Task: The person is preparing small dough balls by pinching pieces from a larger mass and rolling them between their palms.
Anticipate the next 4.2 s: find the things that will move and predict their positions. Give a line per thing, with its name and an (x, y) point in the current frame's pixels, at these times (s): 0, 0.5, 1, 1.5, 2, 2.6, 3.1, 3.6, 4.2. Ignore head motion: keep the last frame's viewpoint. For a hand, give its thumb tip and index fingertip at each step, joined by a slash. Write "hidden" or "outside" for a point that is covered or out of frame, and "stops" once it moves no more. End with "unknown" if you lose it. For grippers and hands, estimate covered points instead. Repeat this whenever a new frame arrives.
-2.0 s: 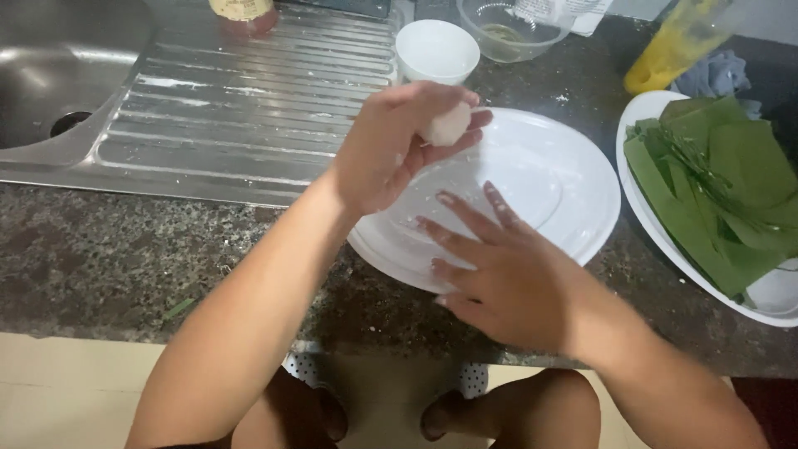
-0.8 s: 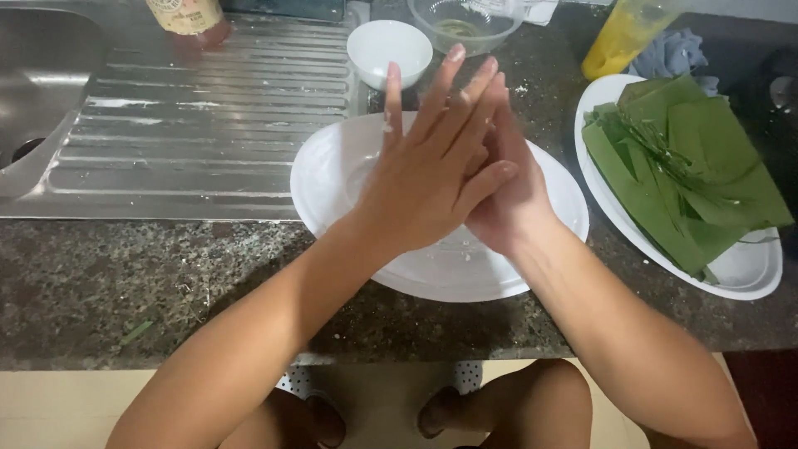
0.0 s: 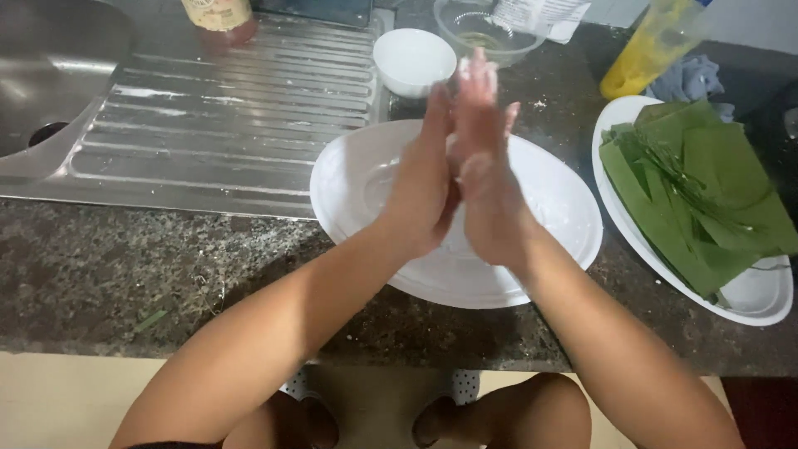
white dough ball: (460, 163) (423, 146) (436, 154) (447, 161) (445, 177) hidden hidden hidden (445, 220)
left hand: (447, 105)/(488, 101) (428, 76)/(440, 155) (498, 164)/(514, 140) (477, 150)/(478, 154) (480, 164)/(477, 179) (459, 181)/(455, 193) (479, 175)/(450, 194) (470, 213)/(470, 191) (471, 179)/(475, 151)
right hand: (483, 160)/(457, 72) (621, 104)/(552, 118) (603, 97)/(529, 116) (589, 98)/(538, 126) (540, 131)/(531, 146) (585, 90)/(554, 122) (553, 108)/(555, 129) (514, 149)/(515, 134) (499, 143)/(496, 158)

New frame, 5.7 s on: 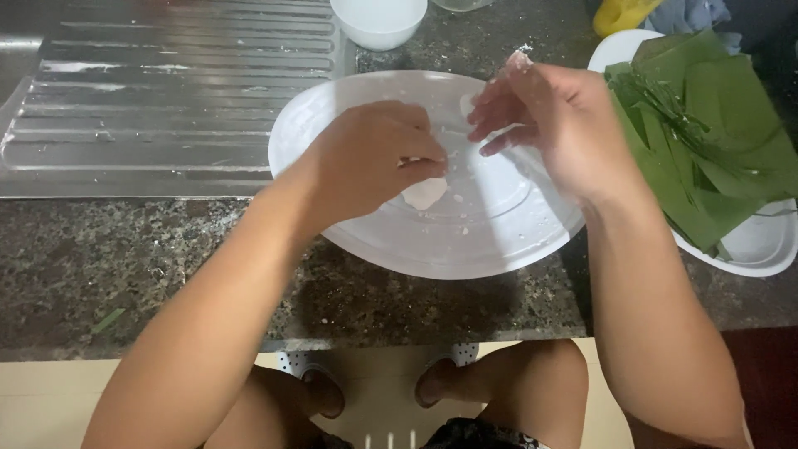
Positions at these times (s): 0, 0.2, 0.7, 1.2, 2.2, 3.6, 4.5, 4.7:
left hand: (435, 164)/(437, 175) (427, 162)/(439, 157) (433, 163)/(437, 169) (433, 159)/(395, 162) (432, 157)/(372, 189) (445, 118)/(421, 147) (471, 161)/(444, 176) (451, 120)/(456, 122)
right hand: (509, 63)/(479, 115) (504, 69)/(479, 114) (511, 59)/(483, 109) (509, 61)/(483, 108) (498, 77)/(475, 119) (580, 20)/(486, 35) (587, 23)/(466, 47) (591, 23)/(488, 27)

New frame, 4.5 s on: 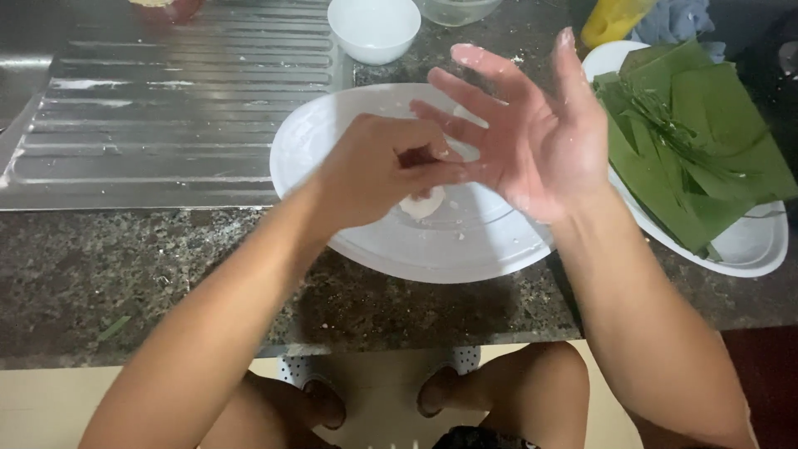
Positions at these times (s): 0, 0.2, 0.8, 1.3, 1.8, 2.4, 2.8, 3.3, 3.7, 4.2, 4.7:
left hand: (464, 169)/(439, 184) (445, 131)/(450, 132) (434, 41)/(483, 50) (394, 41)/(450, 42) (355, 52)/(426, 34) (412, 56)/(455, 77) (394, 118)/(383, 148) (413, 145)/(439, 137) (422, 142)/(452, 137) (417, 131)/(439, 142) (399, 106)/(400, 135)
right hand: (566, 41)/(457, 63) (571, 41)/(476, 45) (443, 68)/(406, 28) (557, 118)/(492, 161) (480, 167)/(453, 165) (433, 175)/(439, 205) (441, 163)/(426, 183) (465, 149)/(443, 126) (438, 135)/(430, 135) (460, 131)/(446, 133) (498, 131)/(483, 142)

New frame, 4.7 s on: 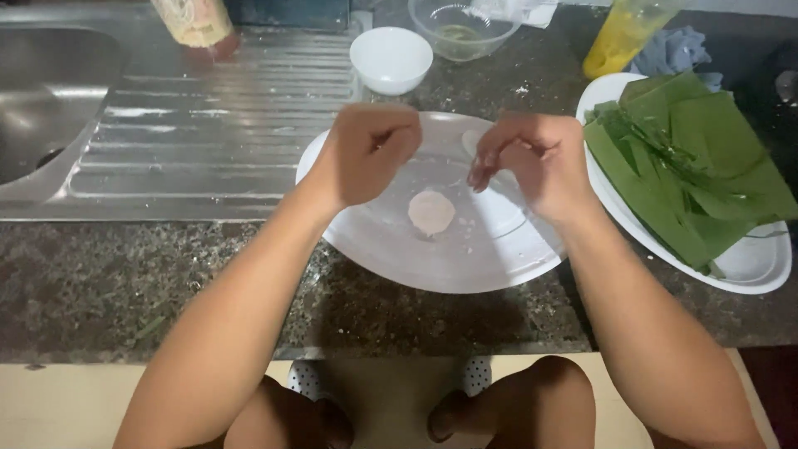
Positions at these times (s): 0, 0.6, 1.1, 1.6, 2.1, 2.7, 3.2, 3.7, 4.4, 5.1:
left hand: (407, 132)/(408, 158) (432, 135)/(444, 139) (479, 195)/(473, 128) (467, 166)/(471, 170) (462, 156)/(454, 172) (435, 165)/(443, 175) (477, 160)/(487, 130) (469, 151)/(481, 139) (460, 154)/(470, 138) (450, 124)/(440, 152)
right hand: (497, 153)/(482, 163) (468, 144)/(452, 142) (552, 83)/(468, 79) (563, 71)/(486, 90) (554, 77)/(472, 97) (563, 77)/(541, 144) (537, 91)/(517, 151) (513, 105)/(497, 153) (485, 128)/(466, 141) (459, 149)/(439, 154)

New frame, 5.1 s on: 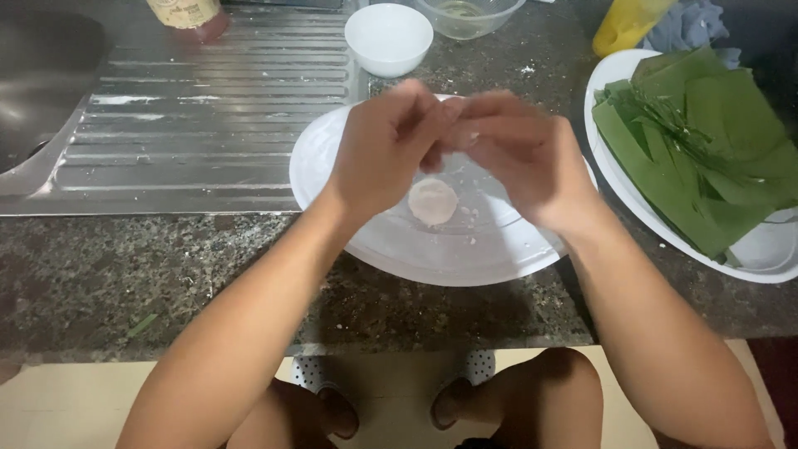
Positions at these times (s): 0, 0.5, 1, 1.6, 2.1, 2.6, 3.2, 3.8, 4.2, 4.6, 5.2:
left hand: (452, 107)/(441, 138) (455, 118)/(459, 116) (469, 139)/(473, 149) (438, 106)/(432, 147) (460, 141)/(451, 153) (440, 195)/(512, 169) (461, 185)/(480, 175) (452, 177)/(451, 177) (462, 177)/(449, 185) (460, 190)/(436, 198) (469, 183)/(439, 195)
right hand: (462, 135)/(440, 141) (496, 110)/(477, 137) (460, 140)/(474, 103) (477, 133)/(462, 124) (486, 115)/(462, 102) (501, 141)/(481, 141) (476, 171)/(463, 132) (484, 142)/(453, 120) (477, 136)/(457, 131) (502, 126)/(464, 110) (492, 123)/(470, 119)

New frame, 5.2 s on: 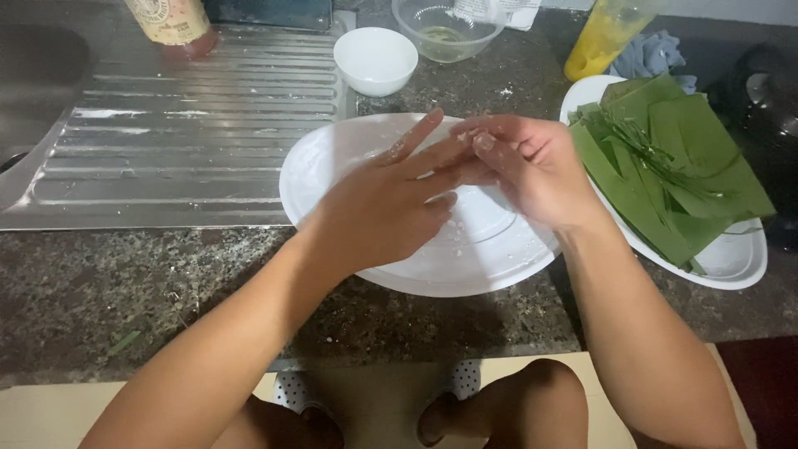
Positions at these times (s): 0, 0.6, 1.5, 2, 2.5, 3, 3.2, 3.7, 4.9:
left hand: (455, 197)/(426, 209) (470, 228)/(456, 216) (485, 216)/(469, 227) (458, 23)/(528, 95) (356, 4)/outside (506, 80)/(537, 67) (529, 211)/(535, 134) (435, 122)/(444, 107) (419, 167)/(463, 153)
right hand: (475, 142)/(455, 138) (478, 110)/(460, 152) (493, 107)/(466, 121) (520, 86)/(461, 101) (459, 136)/(408, 187) (556, 76)/(424, 134) (597, 73)/(464, 91) (474, 136)/(455, 118) (464, 148)/(456, 139)

